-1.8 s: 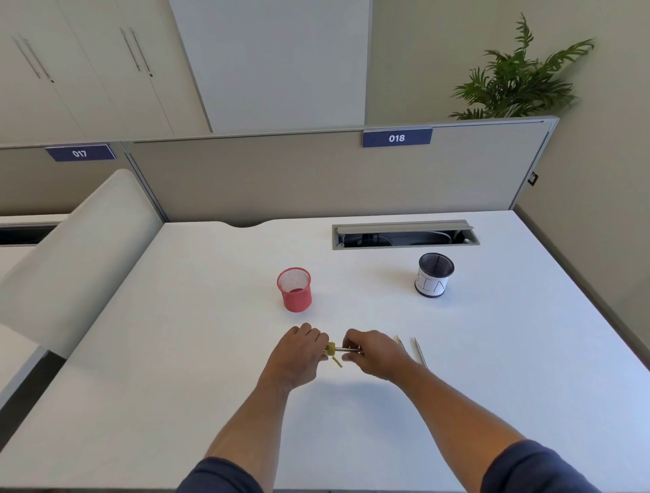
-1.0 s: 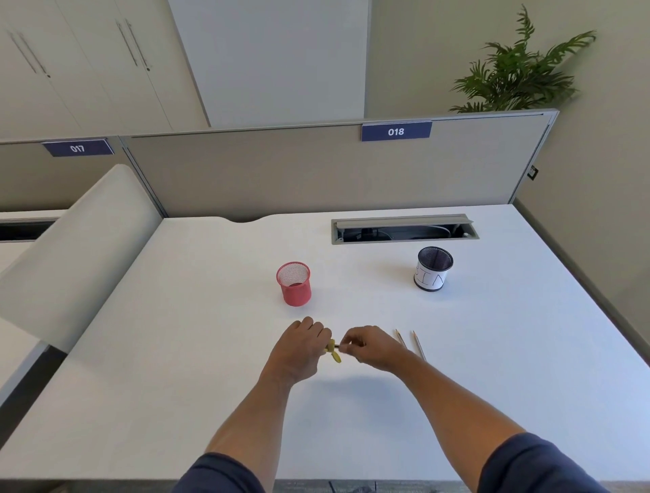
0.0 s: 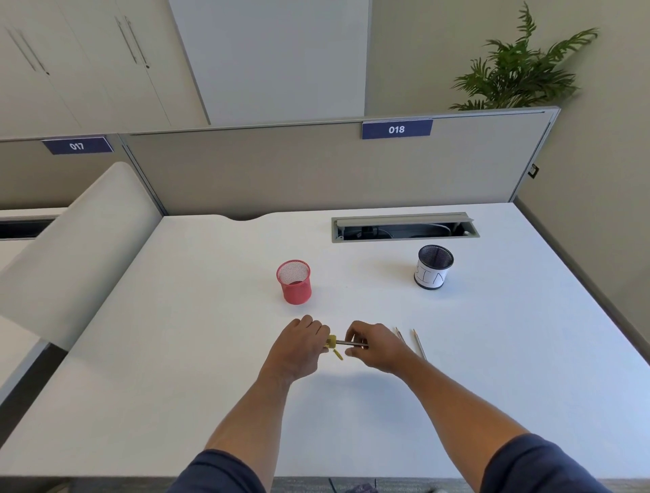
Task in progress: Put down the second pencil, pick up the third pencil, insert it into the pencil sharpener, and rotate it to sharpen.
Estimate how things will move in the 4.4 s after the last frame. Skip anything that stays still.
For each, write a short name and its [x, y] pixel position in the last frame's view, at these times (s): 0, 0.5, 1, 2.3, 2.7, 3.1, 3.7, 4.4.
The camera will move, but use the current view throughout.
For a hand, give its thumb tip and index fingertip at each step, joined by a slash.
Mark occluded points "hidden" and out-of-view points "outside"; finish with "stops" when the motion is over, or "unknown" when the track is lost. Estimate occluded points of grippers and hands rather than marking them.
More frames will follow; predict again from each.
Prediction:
striped pencil: [361, 345] [349, 342] [355, 339] [362, 332] [360, 330] [358, 333] [343, 345] [378, 340]
left hand: [321, 356]/[317, 346] [320, 363]/[318, 350] [324, 359]/[318, 352] [327, 343]/[319, 346] [327, 344]/[319, 346] [323, 352]/[318, 347] [318, 358]/[318, 352] [316, 366]/[314, 353]
right hand: [347, 351]/[350, 345] [347, 341]/[353, 347] [349, 343]/[352, 342] [350, 337]/[349, 335] [350, 335]/[348, 335] [346, 335]/[348, 337] [343, 343]/[345, 354] [369, 342]/[369, 347]

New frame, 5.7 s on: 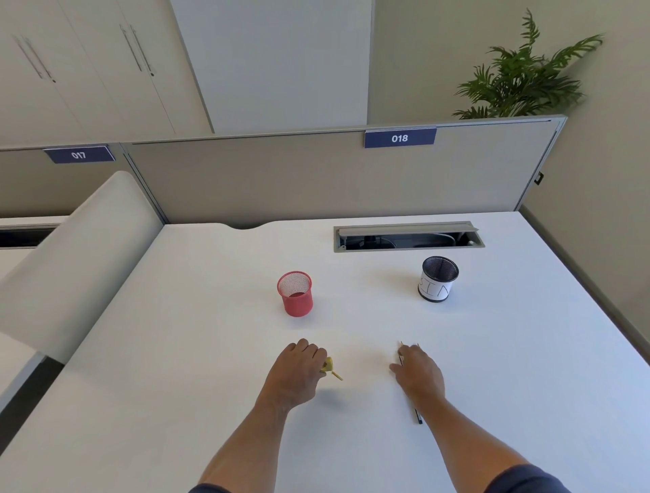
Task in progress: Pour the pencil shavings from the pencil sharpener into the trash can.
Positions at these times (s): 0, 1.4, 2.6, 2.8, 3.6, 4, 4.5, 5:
yellow translucent pencil sharpener body: [324, 364] [336, 352] [411, 279] [419, 275] [434, 262] [419, 256] [428, 264] [433, 263]
yellow sharpener cap with flap: [329, 364] [340, 351] [414, 280] [423, 276] [446, 267] [456, 263] stops
left hand: [318, 385]/[314, 372] [332, 364]/[327, 356] [412, 287]/[405, 282] [419, 279]/[413, 273] [430, 262]/[431, 262] [416, 258]/[412, 259] [428, 268]/[424, 267] [427, 270]/[428, 261]
right hand: [398, 365]/[400, 358] [338, 347]/[337, 355] [418, 271]/[412, 282] [426, 266]/[424, 278] [440, 257]/[437, 266] [461, 264]/[458, 269] [455, 267]/[452, 263] [454, 262]/[459, 259]

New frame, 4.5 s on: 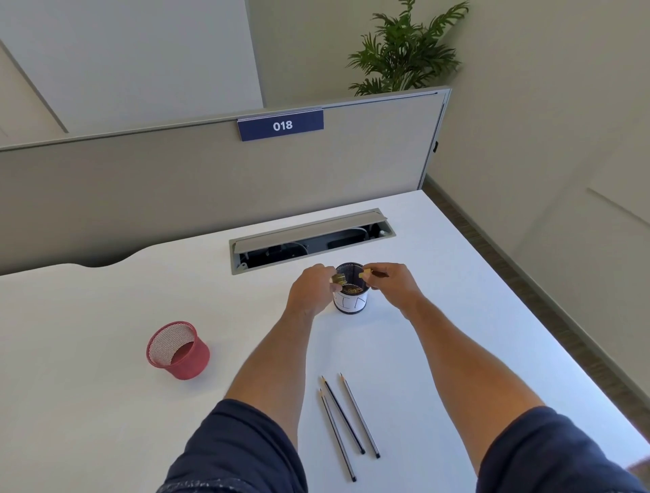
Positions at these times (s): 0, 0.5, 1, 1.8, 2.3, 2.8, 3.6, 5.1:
yellow translucent pencil sharpener body: [337, 278] [342, 277] [338, 271] [349, 270] [346, 270] [331, 276] [256, 329] [210, 445]
yellow sharpener cap with flap: [365, 273] [364, 272] [352, 269] [363, 264] [365, 267] [366, 275] [282, 321] [231, 436]
left hand: [337, 283]/[333, 282] [336, 287]/[336, 274] [347, 275]/[342, 274] [352, 276]/[348, 278] [352, 277]/[349, 274] [333, 278]/[332, 274] [266, 331]/[266, 327] [215, 451]/[220, 450]
right hand: [366, 277]/[362, 272] [364, 273]/[368, 268] [353, 274]/[354, 262] [364, 270]/[367, 265] [366, 274]/[368, 269] [368, 280]/[370, 274] [289, 325]/[284, 311] [231, 428]/[243, 437]

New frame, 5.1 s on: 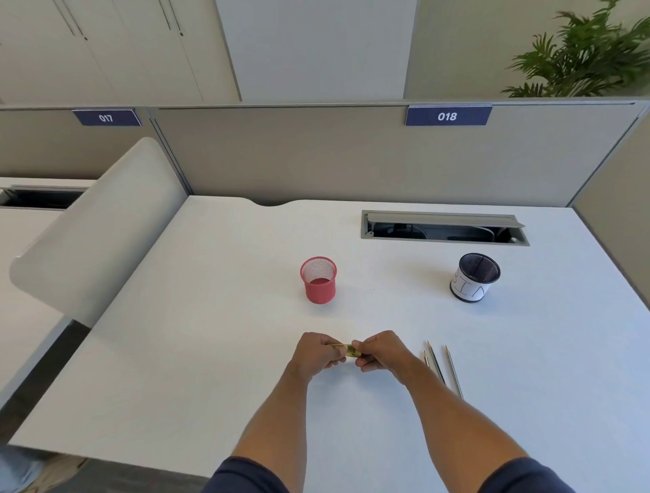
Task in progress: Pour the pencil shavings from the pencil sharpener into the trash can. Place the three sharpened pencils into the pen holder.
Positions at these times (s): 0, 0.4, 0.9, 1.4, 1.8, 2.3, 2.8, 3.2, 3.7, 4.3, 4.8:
yellow translucent pencil sharpener body: [339, 349] [340, 350] [352, 360] [363, 366] [367, 368] [355, 376] stops
yellow sharpener cap with flap: [352, 351] [354, 348] [354, 350] [363, 354] [366, 357] [356, 358] stops
striped pencil: [428, 364] [428, 364] [428, 364] [428, 364] [428, 364] [430, 372] [431, 380] [421, 401] [371, 306] [321, 249] [323, 268]
dark striped pencil: [439, 370] [439, 370] [439, 370] [439, 370] [439, 370] [433, 394] [438, 388] [431, 380] [400, 327] [354, 263] [342, 264]
left hand: [342, 354]/[344, 356] [347, 357]/[346, 360] [366, 369]/[353, 380] [372, 378]/[359, 379] [377, 366]/[361, 372] [423, 374]/[410, 377] [435, 382]/[431, 384] [426, 381]/[423, 383] [375, 306]/[368, 306] [318, 257]/[315, 257] [325, 276]/[318, 276]
right hand: [353, 345]/[358, 357] [353, 354]/[353, 357] [354, 358]/[356, 352] [370, 362]/[366, 357] [366, 358]/[373, 359] [436, 356]/[430, 353] [448, 367]/[444, 367] [429, 363]/[431, 362] [403, 312]/[403, 310] [371, 252]/[374, 250] [353, 260]/[350, 262]

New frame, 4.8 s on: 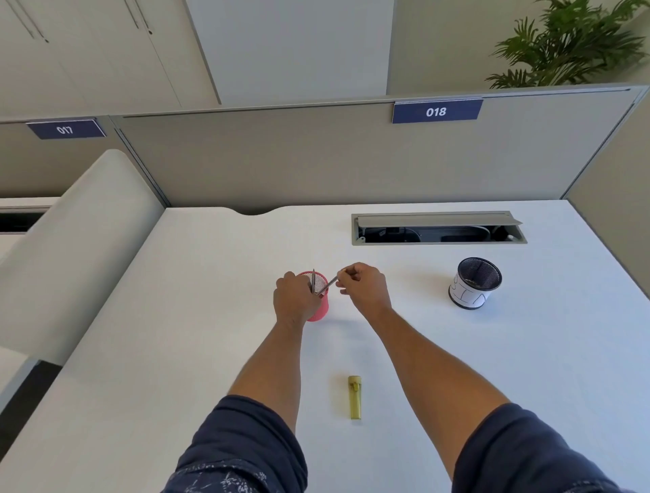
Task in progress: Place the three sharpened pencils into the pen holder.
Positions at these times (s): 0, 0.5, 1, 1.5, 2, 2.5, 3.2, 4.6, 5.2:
dark striped pencil: [333, 281] [323, 285] [316, 287] stops
striped pencil: hidden hidden hidden hidden [435, 411] [397, 334] [344, 302] [353, 292] [329, 278]
left hand: [316, 294]/[308, 293] [319, 290]/[315, 292] [334, 301]/[311, 281] [323, 300]/[308, 278] [325, 303]/[307, 282] [322, 301]/[307, 285] stops
right hand: [346, 276]/[342, 278] [334, 280]/[335, 292] [373, 303]/[368, 301] [443, 362]/[455, 362] [450, 372]/[445, 363] [415, 305]/[416, 288] [355, 280]/[355, 268] [362, 313]/[359, 314] [325, 289]/[324, 289]

